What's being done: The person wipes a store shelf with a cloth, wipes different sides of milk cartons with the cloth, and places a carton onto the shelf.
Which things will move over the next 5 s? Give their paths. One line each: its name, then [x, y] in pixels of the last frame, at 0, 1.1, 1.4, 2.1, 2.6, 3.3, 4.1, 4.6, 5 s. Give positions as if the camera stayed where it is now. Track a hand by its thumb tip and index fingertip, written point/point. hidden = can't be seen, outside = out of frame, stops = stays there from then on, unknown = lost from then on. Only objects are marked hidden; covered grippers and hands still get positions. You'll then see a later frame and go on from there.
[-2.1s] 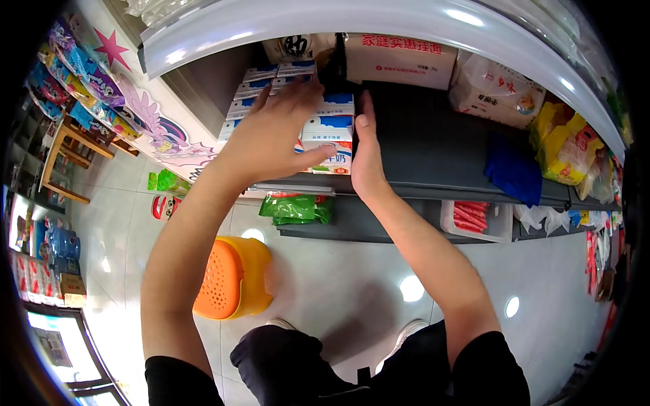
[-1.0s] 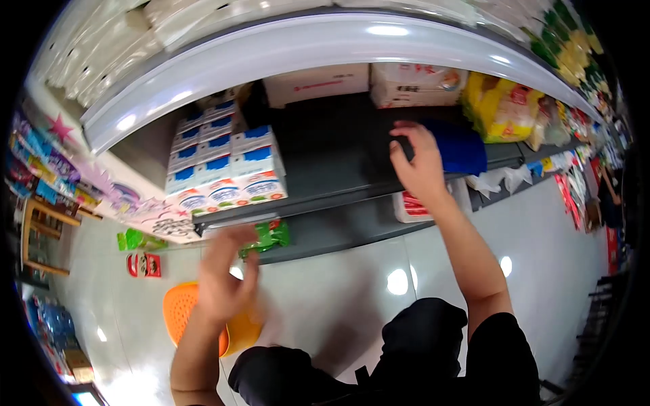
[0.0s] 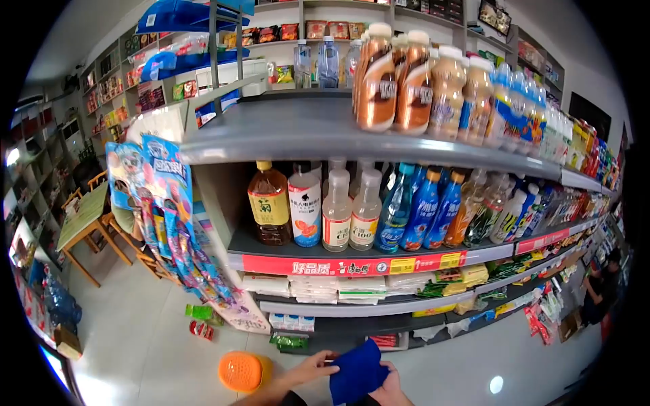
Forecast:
blue cleaning cloth: [357, 373] [240, 26] [225, 100] [226, 95] [224, 97] [244, 102] [246, 98] [241, 99] [275, 91]
left hand: [339, 368]/[341, 357] [206, 27]/[221, 20] [200, 117]/[207, 115] [233, 126]/[221, 117] [235, 129]/[222, 115] [249, 131]/[233, 121] [250, 138]/[234, 119] [227, 138]/[226, 120] [258, 126]/[259, 96]
right hand: [381, 361]/[366, 357] [290, 41]/[286, 36] [282, 95]/[267, 96] [226, 113]/[230, 119] [234, 119]/[228, 120] [239, 108]/[243, 103] [239, 108]/[241, 105] [232, 115]/[234, 121] [295, 100]/[295, 104]

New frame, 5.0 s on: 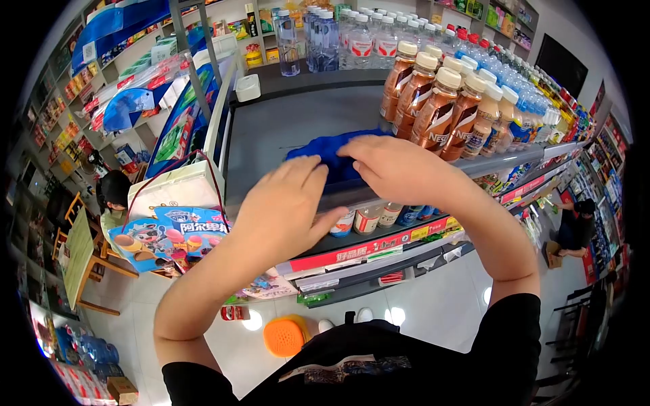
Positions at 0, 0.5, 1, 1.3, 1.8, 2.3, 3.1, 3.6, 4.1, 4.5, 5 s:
blue cleaning cloth: [335, 153] [334, 117] [321, 118] hidden hidden hidden [245, 133] [258, 113] [336, 96] [345, 115] [355, 152]
left hand: [336, 209]/[321, 166] [355, 153]/[327, 133] [348, 157]/[331, 153] [341, 130]/[335, 119] [298, 130]/[294, 121] [278, 148]/[274, 151] [308, 189]/[277, 167] [334, 199]/[296, 173] [333, 201]/[297, 175] [336, 204]/[299, 176] [331, 214]/[300, 186]
right hand: [359, 162]/[351, 156] [335, 133]/[344, 131] [350, 145]/[345, 142] [330, 120]/[325, 113] [281, 100]/[275, 95] [271, 137]/[256, 133] [249, 150]/[240, 134] [268, 115]/[269, 102] [348, 110]/[347, 108] [359, 137]/[356, 134] [375, 166]/[386, 156]

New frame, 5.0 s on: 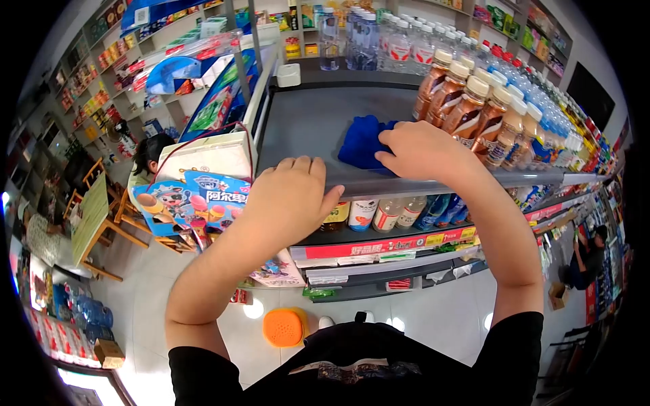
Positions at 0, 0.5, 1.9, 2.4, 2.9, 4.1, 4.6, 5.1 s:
blue cleaning cloth: [368, 142] [289, 154] [301, 96] [375, 89] [340, 117] [458, 196] [402, 197] [428, 198]
left hand: [337, 190]/[314, 165] [338, 238]/[334, 207] [335, 204]/[318, 166] [337, 206]/[317, 166] [336, 203]/[320, 163] [335, 256]/[340, 250] [335, 265]/[340, 260] [314, 269]/[317, 266]
right hand: [383, 156]/[395, 150] [295, 170]/[304, 149] [314, 101]/[313, 92] [391, 102]/[389, 101] [369, 123]/[359, 120] [450, 207]/[462, 193] [399, 212]/[400, 208] [420, 213]/[431, 195]

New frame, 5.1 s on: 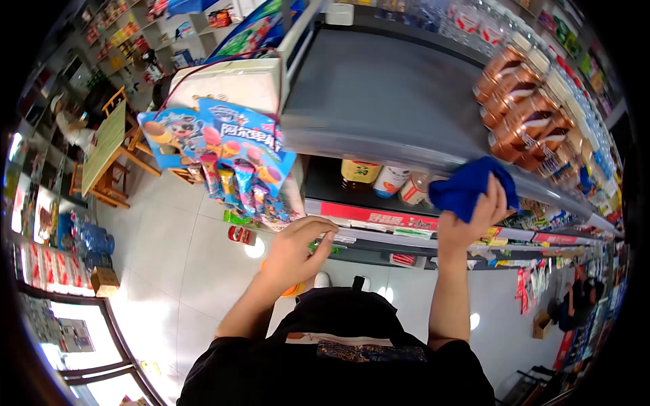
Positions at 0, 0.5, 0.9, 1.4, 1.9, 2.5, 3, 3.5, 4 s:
blue cleaning cloth: [471, 188] [299, 146] [387, 164] [291, 145] [413, 170] [321, 153] [344, 167] [357, 168] [310, 145]
left hand: [328, 235]/[332, 232] [296, 245]/[298, 240] [289, 249]/[292, 243] [284, 252]/[289, 246] [285, 249]/[289, 245] [269, 206]/[274, 197] [279, 187]/[271, 147] [271, 179]/[268, 144] [267, 176]/[265, 144]
right hand: [458, 201]/[476, 186] [290, 167]/[289, 163] [393, 188]/[386, 175] [286, 165]/[283, 159] [419, 192]/[414, 181] [323, 177]/[323, 179] [341, 181]/[328, 161] [354, 182]/[346, 165] [297, 166]/[286, 141]

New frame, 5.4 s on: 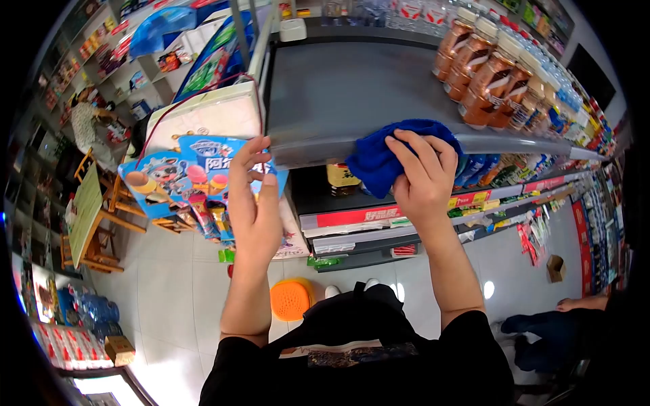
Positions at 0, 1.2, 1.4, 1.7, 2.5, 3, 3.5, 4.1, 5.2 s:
blue cleaning cloth: [399, 154] [407, 65] [407, 57] [358, 59] [355, 91] [410, 65] [321, 65] [399, 95] [306, 96]
left hand: [269, 178]/[260, 140] [355, 179]/[351, 147] [353, 188]/[339, 157] [363, 185]/[350, 162] [352, 176]/[350, 148] [357, 183]/[356, 155] [356, 182]/[357, 160] [351, 182]/[355, 161] [348, 184]/[353, 165]
right hand: [407, 166]/[395, 141] [398, 48]/[401, 48] [389, 40]/[392, 36] [318, 46]/[310, 33] [364, 90]/[351, 71] [411, 45]/[409, 40] [300, 56]/[296, 47] [407, 92]/[393, 78] [295, 92]/[278, 81]

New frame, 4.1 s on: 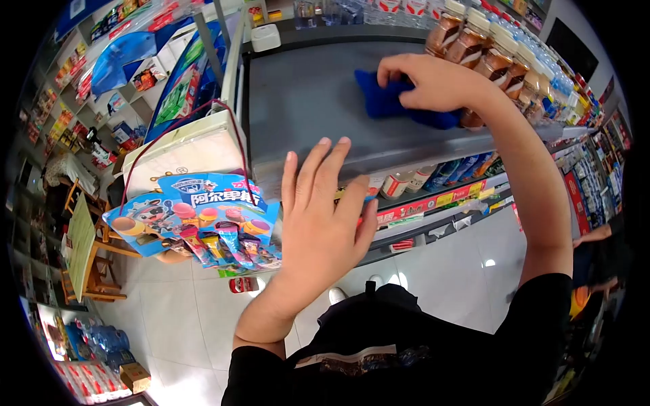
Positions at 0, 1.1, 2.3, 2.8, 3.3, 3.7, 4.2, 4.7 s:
blue cleaning cloth: [398, 99] [299, 109] [435, 248] [439, 270] [438, 280] [434, 299] [402, 318] [394, 312]
left hand: [361, 204]/[363, 182] [358, 207]/[362, 187] [416, 271]/[405, 243] [431, 264]/[426, 258] [430, 284]/[426, 281] [422, 302]/[411, 301] [387, 329]/[381, 329] [381, 319]/[376, 317]
right hand: [407, 96]/[390, 81] [286, 107]/[266, 95] [457, 235]/[434, 222] [449, 255]/[439, 243] [451, 270]/[438, 254] [450, 285]/[444, 261] [421, 317]/[418, 303] [412, 314]/[412, 305]

